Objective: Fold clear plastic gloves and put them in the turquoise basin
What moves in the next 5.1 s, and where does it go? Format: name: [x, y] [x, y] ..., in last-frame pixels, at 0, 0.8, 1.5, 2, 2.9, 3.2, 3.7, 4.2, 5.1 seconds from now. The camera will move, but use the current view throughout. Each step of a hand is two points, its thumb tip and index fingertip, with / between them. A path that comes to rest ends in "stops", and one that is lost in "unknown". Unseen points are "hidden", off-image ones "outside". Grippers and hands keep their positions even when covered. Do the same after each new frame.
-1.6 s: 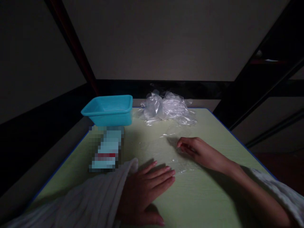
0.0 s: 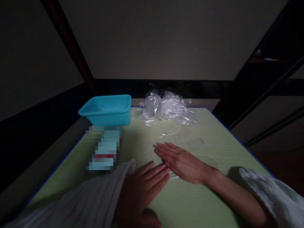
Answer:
clear plastic glove: [169, 154] [167, 155] [170, 163] [169, 163] [170, 164] stops
left hand: outside/[173, 178] [151, 188]/[156, 151] [156, 216]/[168, 176] [156, 215]/[167, 173] [151, 164]/[153, 153] [148, 151]/[148, 145] [147, 166]/[156, 156] [148, 173]/[157, 161] [149, 173]/[156, 156]
right hand: [164, 164]/[153, 153] [170, 157]/[163, 142] [176, 139]/[171, 134] [174, 139]/[170, 132] [178, 136]/[175, 126] [177, 140]/[172, 135] [178, 144]/[172, 143] [182, 141]/[173, 142] [198, 140]/[186, 140]

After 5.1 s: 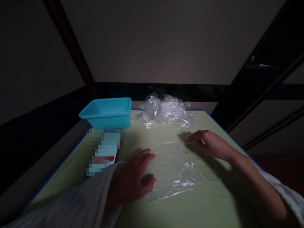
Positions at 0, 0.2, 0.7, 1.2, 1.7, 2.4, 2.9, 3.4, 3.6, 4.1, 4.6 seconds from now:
clear plastic glove: [172, 168] [172, 168] [175, 168] [180, 173] [180, 176] [175, 176] [174, 173] [173, 173] [173, 173] [171, 166] [170, 166]
left hand: [149, 177]/[156, 159] [150, 178]/[158, 161] [152, 190]/[162, 169] [161, 222]/[173, 195] outside/[179, 222] [158, 198]/[167, 189] [150, 176]/[158, 173] [151, 177]/[158, 177] [151, 180]/[159, 179] [160, 212]/[164, 180] [154, 179]/[159, 182]
right hand: [198, 143]/[186, 143] [196, 144]/[184, 145] [191, 142]/[178, 138] [185, 145]/[172, 138] [177, 153]/[162, 145] [182, 149]/[167, 144] [191, 180]/[185, 182] [196, 224]/[190, 223] [196, 227]/[191, 221] [200, 197]/[195, 202] [196, 194]/[193, 192]

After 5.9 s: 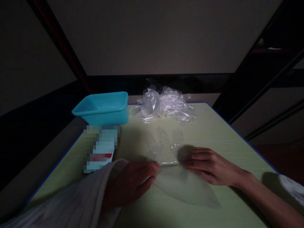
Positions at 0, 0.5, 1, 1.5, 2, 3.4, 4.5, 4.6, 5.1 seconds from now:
clear plastic glove: [171, 165] [170, 160] [168, 158] [166, 154] [167, 151] [167, 150] [166, 147] stops
left hand: [151, 176]/[158, 179] [150, 161]/[155, 159] [142, 169]/[148, 147] [147, 161]/[146, 144] [146, 159]/[148, 144] [148, 155]/[149, 141] [148, 155]/[146, 140] [147, 155]/[146, 140] [158, 173]/[164, 150]
right hand: [191, 171]/[182, 170] [188, 161]/[185, 167] [188, 155]/[188, 165] [181, 145]/[181, 149] [182, 143]/[180, 136] [180, 142]/[181, 136] [181, 146]/[179, 136] [181, 146]/[179, 136] [172, 162]/[165, 142]

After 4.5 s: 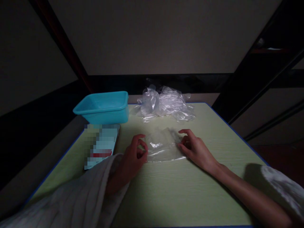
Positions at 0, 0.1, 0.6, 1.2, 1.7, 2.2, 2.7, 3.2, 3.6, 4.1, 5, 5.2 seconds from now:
clear plastic glove: [164, 146] [164, 145] [163, 146] [163, 145] [162, 145] [163, 145] [164, 145] [163, 145] [163, 144] [167, 144] [169, 174] [169, 176]
left hand: [146, 153]/[145, 139] [146, 153]/[145, 139] [157, 170]/[163, 148] [156, 176]/[159, 148] [150, 182]/[158, 154] [152, 187]/[157, 156] [151, 179]/[158, 153] [150, 166]/[157, 153] [150, 163]/[153, 157] [146, 148]/[148, 151] [154, 153]/[147, 156] [154, 155]/[148, 157]
right hand: [179, 144]/[177, 135] [179, 144]/[177, 135] [170, 160]/[163, 140] [168, 167]/[165, 140] [170, 171]/[165, 143] [171, 172]/[165, 144] [174, 167]/[167, 145] [184, 156]/[179, 157] [182, 151]/[180, 154] [188, 143]/[186, 148] [180, 151]/[181, 148] [182, 154]/[183, 147]

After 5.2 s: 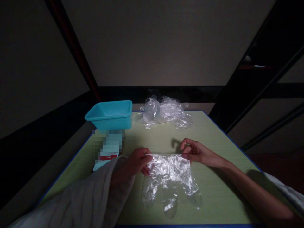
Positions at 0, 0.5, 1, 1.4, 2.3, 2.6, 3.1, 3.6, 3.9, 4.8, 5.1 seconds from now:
clear plastic glove: [170, 178] [170, 178] [170, 178] [170, 159] [170, 159] [166, 161] [166, 162] [167, 161] [166, 161] [167, 159] [167, 158]
left hand: [156, 158]/[150, 161] [157, 154]/[149, 159] [156, 154]/[147, 159] [150, 143]/[145, 145] [143, 143]/[141, 142] [144, 145]/[144, 144] [148, 150]/[149, 151] [149, 157]/[153, 159] [156, 172]/[160, 175] [160, 184]/[163, 174] [157, 176]/[159, 177]
right hand: [181, 158]/[182, 151] [183, 160]/[185, 154] [183, 161]/[184, 156] [183, 150]/[186, 146] [191, 162]/[190, 164] [188, 171]/[184, 173] [182, 173]/[172, 147] [187, 179]/[178, 164] [190, 184]/[188, 181] [193, 179]/[190, 183] [193, 177]/[191, 183]

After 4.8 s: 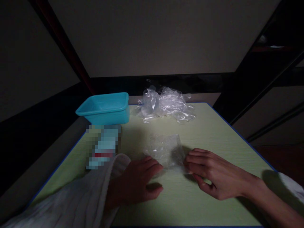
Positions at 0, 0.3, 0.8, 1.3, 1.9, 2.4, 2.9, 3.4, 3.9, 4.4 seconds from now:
clear plastic glove: [166, 155] [167, 154] [167, 155] [166, 153] [166, 152] [168, 149] [168, 146] stops
left hand: [159, 182]/[162, 172] [156, 174]/[157, 175] [155, 170]/[156, 175] [155, 171]/[159, 175] [154, 171]/[160, 170] [147, 165]/[152, 150] [145, 152]/[148, 141] [145, 151]/[147, 144] [147, 151]/[148, 143] [146, 152]/[149, 141]
right hand: [195, 177]/[192, 181] [195, 175]/[192, 182] [186, 186]/[177, 168] [185, 170]/[175, 164] [187, 168]/[179, 164] [186, 157]/[195, 167] [180, 144]/[188, 155] [180, 143]/[189, 152] [182, 142]/[181, 144] [183, 140]/[183, 133]

